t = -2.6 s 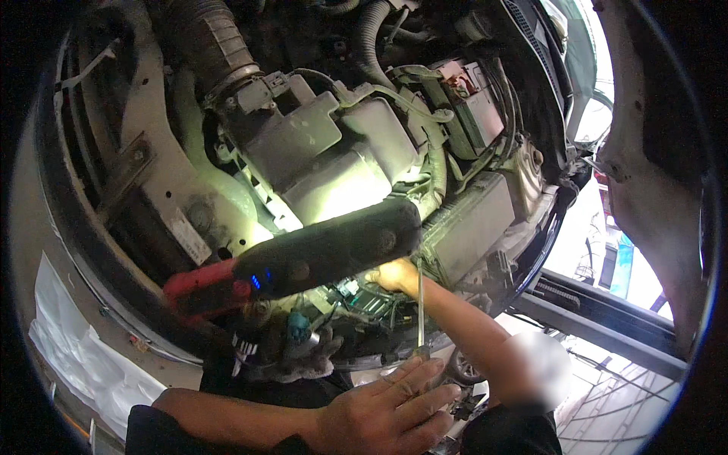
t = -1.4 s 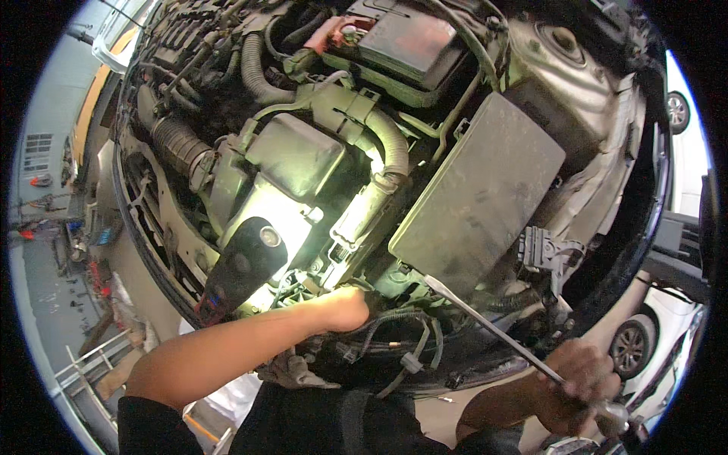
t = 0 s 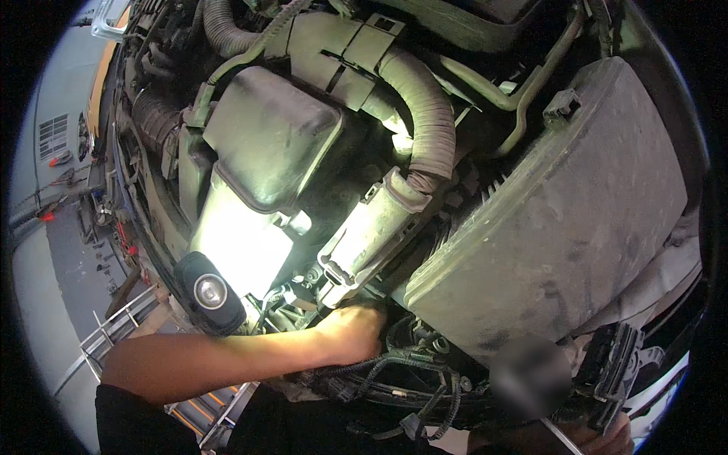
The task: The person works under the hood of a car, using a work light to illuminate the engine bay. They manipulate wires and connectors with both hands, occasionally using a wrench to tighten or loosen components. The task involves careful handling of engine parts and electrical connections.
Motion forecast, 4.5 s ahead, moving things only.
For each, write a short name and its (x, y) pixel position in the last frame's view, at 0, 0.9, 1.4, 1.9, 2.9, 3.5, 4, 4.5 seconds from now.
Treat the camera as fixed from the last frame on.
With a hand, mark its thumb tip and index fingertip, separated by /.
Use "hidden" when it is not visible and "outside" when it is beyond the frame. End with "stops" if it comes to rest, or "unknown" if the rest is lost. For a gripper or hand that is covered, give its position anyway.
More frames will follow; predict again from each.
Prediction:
black and red LED work light: (209, 293) (209, 293) (209, 293) (209, 293) (232, 248) (176, 370) (111, 327) (111, 303)
long screwdriver with amber handle: (563, 439) (547, 429) (522, 437) (581, 432) outside (273, 392) (618, 358) (511, 315)
left hand: (369, 343)/(363, 347) (377, 347)/(370, 346) (381, 344)/(378, 340) (392, 307)/(394, 307) (230, 313)/(208, 285) (221, 428)/(210, 402) (165, 396)/(154, 366) (153, 359)/(137, 324)
right hand: (660, 360)/(658, 343) (666, 336)/(663, 318) (660, 370)/(660, 354) outside/(617, 440) unknown

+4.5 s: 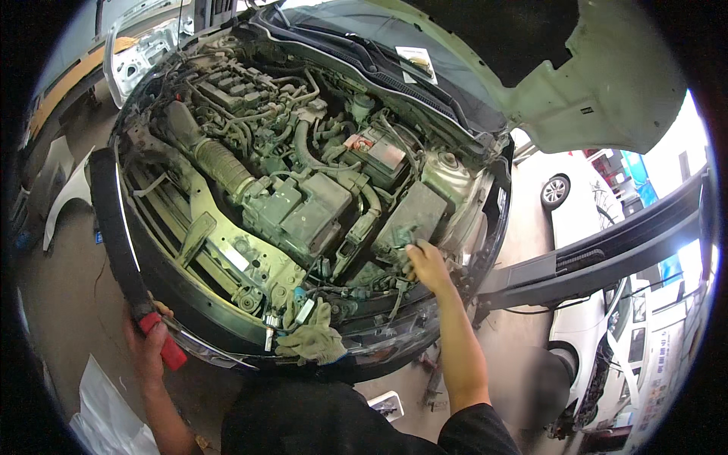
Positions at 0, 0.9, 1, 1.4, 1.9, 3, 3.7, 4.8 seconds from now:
black and red LED work light: (123, 253) (226, 234) (230, 234) (229, 235) (223, 249) (232, 243) (221, 244) (227, 251)
long screwdriver with amber handle: (406, 241) (365, 251) (365, 250) (373, 238) (375, 233) (363, 249) (363, 254) (361, 259)
left hand: (160, 327)/(143, 292) (219, 326)/(200, 286) (219, 328)/(200, 288) (217, 334)/(198, 291) (210, 342)/(195, 302) (209, 329)/(200, 288) (201, 331)/(193, 293) (207, 337)/(197, 297)
right hand: (406, 244)/(405, 252) (353, 255)/(371, 256) (355, 252)/(372, 257) (358, 241)/(381, 234) (362, 238)/(377, 237) (350, 261)/(376, 243) (355, 262)/(371, 258) (350, 266)/(365, 266)

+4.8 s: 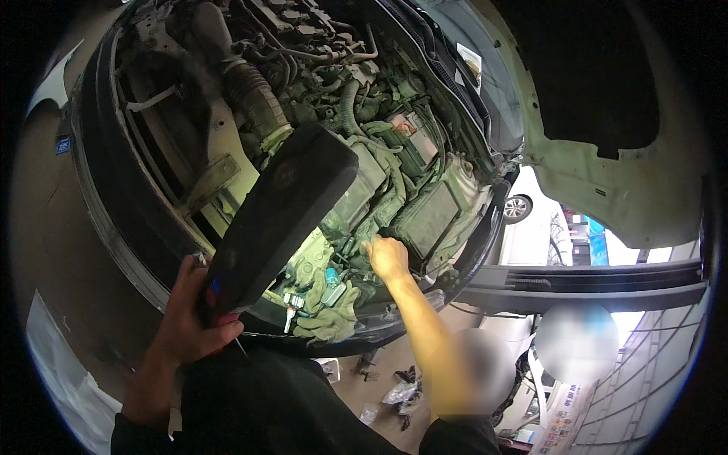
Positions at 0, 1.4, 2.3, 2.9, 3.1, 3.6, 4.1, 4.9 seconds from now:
black and red LED work light: (273, 222) (489, 302) (483, 217) (305, 213) (303, 216) (304, 214) (384, 258) (392, 249)
long screwdriver with amber handle: (373, 239) (435, 330) (421, 347) (390, 357) (400, 361) (446, 316) (449, 308) (452, 223)
left hand: (235, 328)/(224, 276) (421, 300)/(421, 287) (353, 195)/(359, 183) (274, 224)/(263, 213) (274, 229)/(260, 218) (259, 208)/(235, 190) (296, 224)/(265, 197) (272, 343)/(259, 328)
right hand: (361, 243)/(374, 246) (427, 345)/(424, 335) (411, 360)/(409, 353) (387, 370)/(387, 360) (394, 373)/(397, 364) (442, 327)/(447, 319) (446, 318)/(448, 311) (451, 234)/(456, 225)

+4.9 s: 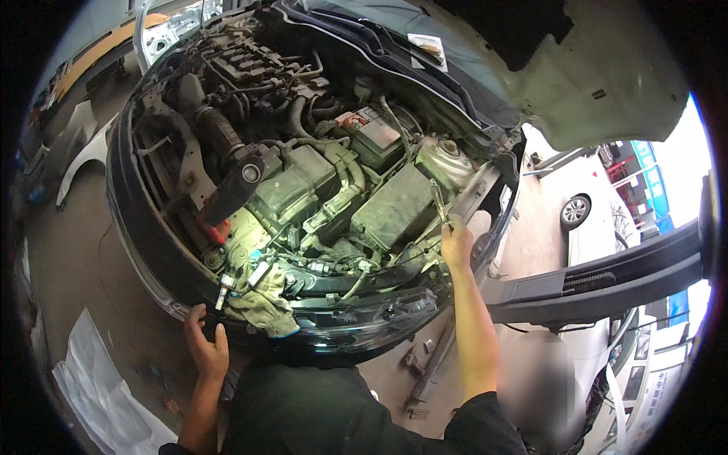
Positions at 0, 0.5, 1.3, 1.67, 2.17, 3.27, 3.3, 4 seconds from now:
wiring harness with plastic connectors: (330, 266) (330, 266) (345, 262) (348, 264) (355, 262) (313, 266) (314, 265) (337, 244)
left hand: (219, 327)/(205, 306) (239, 307)/(229, 281) (285, 277)/(287, 253) (307, 276)/(307, 261) (324, 248)/(315, 246) (263, 270)/(258, 259) (265, 270)/(260, 259) (334, 191)/(340, 179)
right hand: (445, 228)/(451, 216) (439, 239)/(451, 220) (387, 240)/(384, 248) (392, 258)/(390, 258) (380, 258)/(383, 252) (338, 281)/(336, 262) (340, 281)/(337, 262) (344, 275)/(338, 257)

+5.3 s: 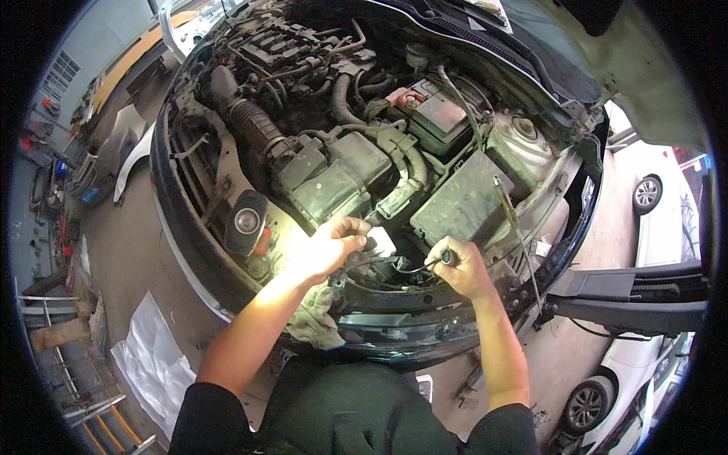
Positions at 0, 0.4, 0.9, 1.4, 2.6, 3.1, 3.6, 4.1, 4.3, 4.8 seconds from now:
wiring harness with plastic connectors: (396, 259) (398, 256) (404, 262) (408, 259) (403, 258) (389, 236) (377, 244) (399, 234) stops
left hand: (366, 240)/(371, 231) (380, 275)/(368, 248) (380, 245)/(390, 230) (376, 219)/(385, 211) (383, 266)/(386, 260) (366, 235)/(373, 249) (386, 263)/(393, 261) (415, 268)/(413, 255) (403, 275)/(400, 255) (394, 283)/(392, 261)
right hand: (428, 264)/(431, 258) (434, 247)/(437, 245) (435, 282)/(436, 276) (449, 275)/(455, 274) (472, 263)/(462, 259) (456, 267)/(463, 248) (428, 262)/(428, 259) (432, 215)/(436, 216) (427, 211)/(431, 212) (467, 250)/(464, 250)

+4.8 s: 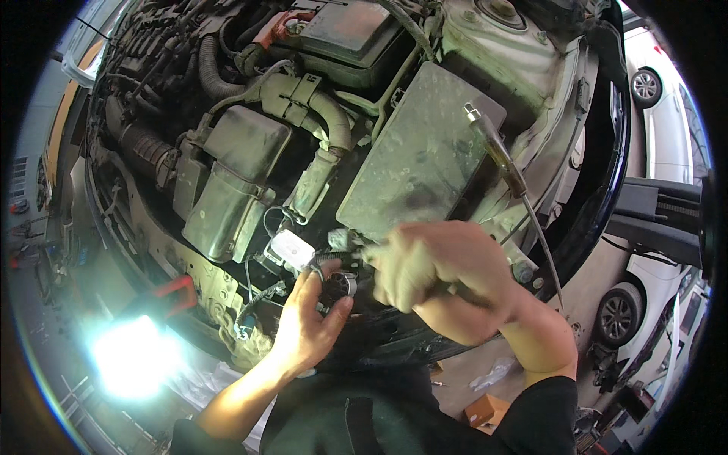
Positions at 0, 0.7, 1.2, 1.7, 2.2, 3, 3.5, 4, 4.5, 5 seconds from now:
wiring harness with plastic connectors: (324, 259) (327, 258) (347, 274) (332, 279) (330, 284) (324, 266) (321, 275) (332, 293) (343, 293) (342, 287)
left hand: (346, 303)/(337, 270) (345, 295)/(344, 264) (376, 298)/(371, 292) (381, 296)/(373, 285) (379, 293)/(375, 278) (376, 269)/(369, 273) (375, 286)/(365, 284) (366, 297)/(365, 287) (365, 295)/(361, 291) (378, 291)/(377, 275)
right hand: (420, 298)/(414, 299) (434, 281)/(430, 270) (473, 276)/(472, 267) (459, 312)/(458, 287) (476, 306)/(479, 297) (475, 303)/(476, 287) (470, 299)/(472, 290) (468, 301)/(473, 282) (463, 298)/(465, 285) (464, 308)/(469, 288)

